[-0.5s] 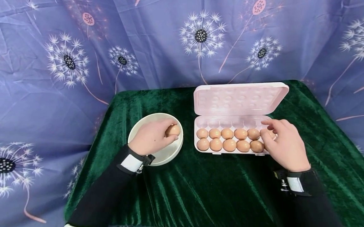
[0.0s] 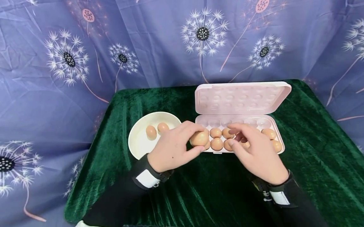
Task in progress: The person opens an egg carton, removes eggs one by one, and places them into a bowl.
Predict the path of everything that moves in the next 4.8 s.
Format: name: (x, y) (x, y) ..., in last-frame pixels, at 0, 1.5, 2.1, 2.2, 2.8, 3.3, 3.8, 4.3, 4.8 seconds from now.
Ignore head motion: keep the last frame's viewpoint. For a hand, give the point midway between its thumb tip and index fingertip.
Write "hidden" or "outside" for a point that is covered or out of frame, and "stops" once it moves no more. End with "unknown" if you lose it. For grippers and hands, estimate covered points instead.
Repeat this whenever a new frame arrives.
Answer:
brown egg: (198, 138) (266, 123) (262, 123) stops
brown egg: (163, 129) (163, 129) (163, 129) (163, 129) (165, 130) (167, 131) (193, 129) (221, 135) (247, 121)
left hand: (206, 139) (169, 124) (165, 127) (165, 127) (168, 129) (169, 131) (197, 131) (224, 139) (225, 134)
right hand: (231, 133) (266, 120) (266, 119) (268, 118) (255, 119) (254, 120) (239, 121) (222, 132) (247, 118)

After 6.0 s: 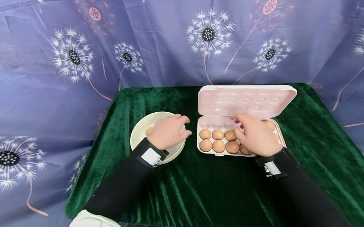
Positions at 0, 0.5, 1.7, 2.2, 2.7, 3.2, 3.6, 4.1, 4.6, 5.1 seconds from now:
brown egg: (150, 132) hidden (186, 129) (212, 138) (225, 133) (242, 125) (241, 125) (241, 125) hidden hidden
pink plastic egg carton with hinged lid: (243, 119) (243, 119) (243, 119) (243, 119) (243, 119) (243, 119) (243, 119) (243, 119) (243, 130) hidden
left hand: (191, 127) (162, 130) (192, 126) (217, 134) (218, 133) (215, 135) (214, 133) (214, 100) (225, 117) unknown
right hand: (235, 123) (215, 126) (211, 133) (213, 141) (226, 132) (243, 124) (245, 119) (270, 93) (268, 117) unknown

